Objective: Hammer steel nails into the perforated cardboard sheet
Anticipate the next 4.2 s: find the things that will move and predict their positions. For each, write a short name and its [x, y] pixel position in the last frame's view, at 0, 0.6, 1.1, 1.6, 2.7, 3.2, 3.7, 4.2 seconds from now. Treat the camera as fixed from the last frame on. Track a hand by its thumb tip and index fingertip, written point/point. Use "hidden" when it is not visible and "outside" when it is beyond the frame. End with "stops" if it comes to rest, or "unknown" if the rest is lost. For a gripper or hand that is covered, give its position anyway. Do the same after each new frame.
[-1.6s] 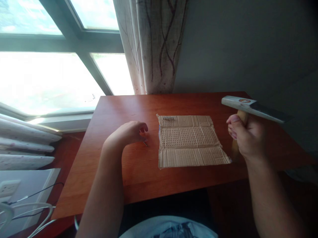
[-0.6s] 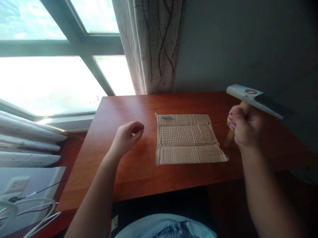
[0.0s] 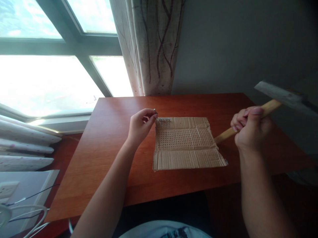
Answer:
hammer with wooden handle: [261, 112] [260, 114] [256, 113] hidden [179, 110] [178, 111] [178, 111] [181, 111]
steel nail: [155, 112] [158, 115] [157, 116] [158, 116] [158, 117] stops
left hand: [157, 116]/[157, 115] [158, 118]/[158, 118] [159, 118]/[158, 118] [159, 119]/[160, 118] [159, 119]/[161, 119] [159, 119]/[161, 119] [159, 119]/[161, 119] [162, 123]/[161, 118]

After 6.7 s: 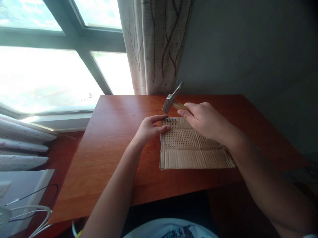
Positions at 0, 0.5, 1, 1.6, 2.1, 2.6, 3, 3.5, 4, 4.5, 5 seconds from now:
hammer with wooden handle: [187, 110] [186, 112] [183, 116] [183, 116] [197, 111] [226, 129] [213, 131] [207, 125] [201, 112] stops
perforated cardboard sheet: [193, 141] [193, 141] [193, 141] [193, 141] [193, 141] [191, 140] [189, 137] stops
left hand: [171, 127]/[168, 117] [171, 127]/[169, 117] [171, 127]/[170, 118] [171, 126]/[170, 118] [171, 127]/[168, 117] [169, 125]/[165, 115] [166, 123]/[162, 114] [165, 122]/[161, 112] [165, 122]/[160, 111] [156, 115]/[155, 120] [165, 129]/[163, 126]
right hand: [179, 111]/[189, 120] [176, 113]/[183, 122] [175, 116]/[182, 124] [175, 116]/[181, 124] [188, 110]/[192, 117] [215, 117]/[216, 112] [205, 122]/[205, 117] [203, 122]/[201, 118] [203, 123]/[202, 116] [215, 131]/[205, 130] [208, 128]/[194, 129]

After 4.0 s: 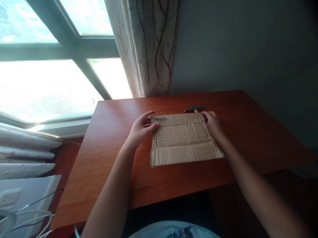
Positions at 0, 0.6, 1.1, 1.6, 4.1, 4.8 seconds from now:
perforated cardboard sheet: [183, 138] [183, 137] [183, 137] [182, 138] [235, 112] [235, 112]
left hand: [161, 124]/[156, 113] [151, 118]/[151, 122] [160, 131]/[160, 128] [160, 130]/[160, 129] [171, 125]/[170, 130] [167, 126]/[168, 129]
right hand: [201, 122]/[199, 115] [212, 130]/[202, 129] [204, 127]/[191, 129] unknown

